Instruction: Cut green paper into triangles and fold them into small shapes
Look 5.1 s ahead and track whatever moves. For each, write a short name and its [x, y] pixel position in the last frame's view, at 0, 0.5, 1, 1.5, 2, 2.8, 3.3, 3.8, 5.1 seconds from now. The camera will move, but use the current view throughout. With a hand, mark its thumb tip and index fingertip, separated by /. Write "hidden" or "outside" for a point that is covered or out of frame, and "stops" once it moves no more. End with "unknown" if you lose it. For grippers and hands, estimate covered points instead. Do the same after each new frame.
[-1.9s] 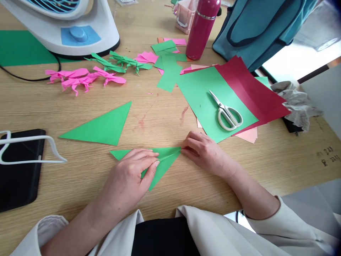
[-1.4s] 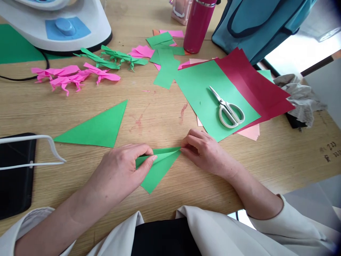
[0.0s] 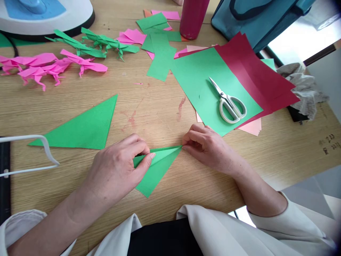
folded green paper triangle: [150, 167] [148, 168] [147, 168] [146, 168] [147, 168] [148, 167] [147, 167] [147, 168] [144, 163]
left hand: [149, 153]/[146, 159] [149, 152]/[146, 157] [146, 151]/[145, 154] [147, 150]/[143, 153] [146, 149]/[145, 153] [147, 149]/[144, 153] [147, 150]/[145, 154] [147, 149]/[145, 153] [164, 181]/[164, 158]
right hand: [187, 144]/[187, 148] [183, 145]/[187, 148] [182, 144]/[187, 147] [182, 144]/[187, 147] [181, 165]/[169, 154] [187, 159]/[180, 147] [185, 162]/[175, 150] [178, 165]/[170, 152] [175, 164]/[167, 151]

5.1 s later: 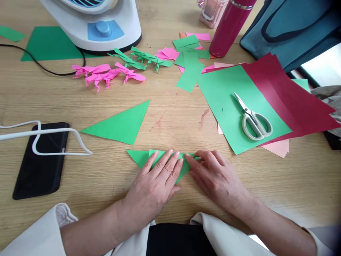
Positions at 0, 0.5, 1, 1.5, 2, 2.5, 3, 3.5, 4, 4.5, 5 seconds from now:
right hand: [193, 170]/[186, 156] [193, 170]/[186, 157] [193, 170]/[187, 156] [193, 170]/[186, 156] [193, 170]/[186, 156] [190, 177]/[183, 162] [185, 188]/[182, 161] [183, 194]/[186, 161] [182, 191]/[185, 159] stops

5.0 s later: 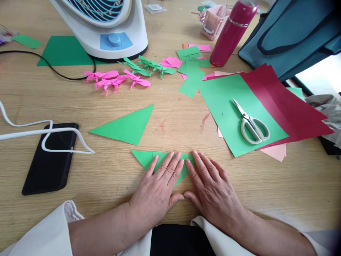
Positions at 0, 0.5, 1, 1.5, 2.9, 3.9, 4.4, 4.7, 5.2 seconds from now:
folded green paper triangle: [167, 164] [168, 164] [168, 165] [167, 166] [168, 163] [168, 166] [171, 168] [176, 171] [179, 165]
left hand: [187, 194]/[184, 162] [188, 196]/[183, 162] [185, 198]/[180, 162] [181, 200]/[177, 163] [189, 200]/[186, 163] [166, 173]/[164, 151] [173, 165]/[167, 155] [179, 166]/[173, 165] [180, 160]/[176, 153]
right hand: [182, 191]/[186, 162] [183, 192]/[183, 162] [184, 191]/[181, 164] [182, 192]/[180, 163] [189, 184]/[188, 158] [198, 171]/[202, 148] [199, 169]/[197, 151] [202, 164]/[197, 157] [203, 162]/[203, 166]

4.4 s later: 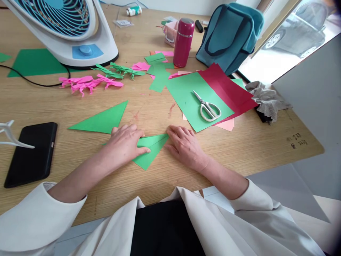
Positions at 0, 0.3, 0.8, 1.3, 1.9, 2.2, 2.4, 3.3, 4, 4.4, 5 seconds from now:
folded green paper triangle: [146, 149] [149, 149] [150, 144] [148, 134] [147, 124] [155, 130] [156, 130] [156, 131] [148, 121] stops
left hand: [148, 147]/[142, 140] [151, 145]/[146, 144] [151, 140]/[148, 136] [133, 118]/[129, 106] [144, 120]/[143, 123] [154, 131]/[152, 130] [156, 133]/[153, 135] [149, 127]/[146, 133] [146, 123]/[146, 125] [140, 118]/[133, 131] [136, 117]/[129, 130]
right hand: [168, 145]/[166, 133] [169, 140]/[166, 137] [168, 138]/[170, 142] [170, 132]/[174, 139] [167, 136]/[176, 143] [163, 140]/[177, 145] [162, 142]/[178, 145] [162, 148]/[175, 147] [144, 132]/[149, 129] [146, 134]/[153, 135] [145, 132]/[152, 132]

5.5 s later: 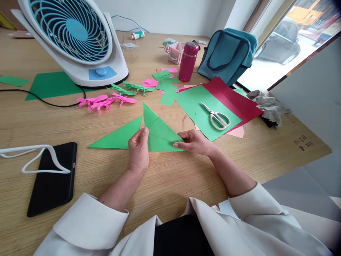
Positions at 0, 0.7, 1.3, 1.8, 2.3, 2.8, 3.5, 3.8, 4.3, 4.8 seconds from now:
folded green paper triangle: [159, 133] [171, 128] [168, 127] [160, 125] [171, 130] [175, 134] [166, 151] [163, 147] [161, 145] [164, 142]
left hand: [149, 127]/[143, 142] [162, 133]/[155, 139] [161, 132]/[158, 136] [155, 130]/[153, 130] [162, 139]/[162, 139] [143, 127]/[149, 120] [169, 138]/[165, 135] [167, 135]/[164, 136] [161, 128]/[159, 130] [155, 126]/[165, 125]
right hand: [174, 145]/[185, 147] [182, 129]/[180, 124] [187, 123]/[185, 121] [185, 124]/[185, 121] [179, 135]/[177, 121] [183, 134]/[180, 130] [174, 150]/[168, 148] [176, 150]/[169, 148] [172, 147]/[174, 150] [173, 139]/[176, 140]

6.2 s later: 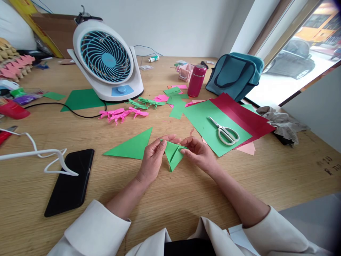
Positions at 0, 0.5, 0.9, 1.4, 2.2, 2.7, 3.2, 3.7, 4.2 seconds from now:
left hand: [167, 141]/[175, 135] [170, 142]/[178, 137] [172, 143]/[171, 142] [174, 143]/[169, 144] [172, 142]/[167, 144] stops
right hand: [181, 151]/[182, 146] [181, 151]/[184, 150] [183, 149]/[186, 150] [183, 150]/[185, 150] [181, 152]/[184, 150] [180, 152]/[183, 153] stops

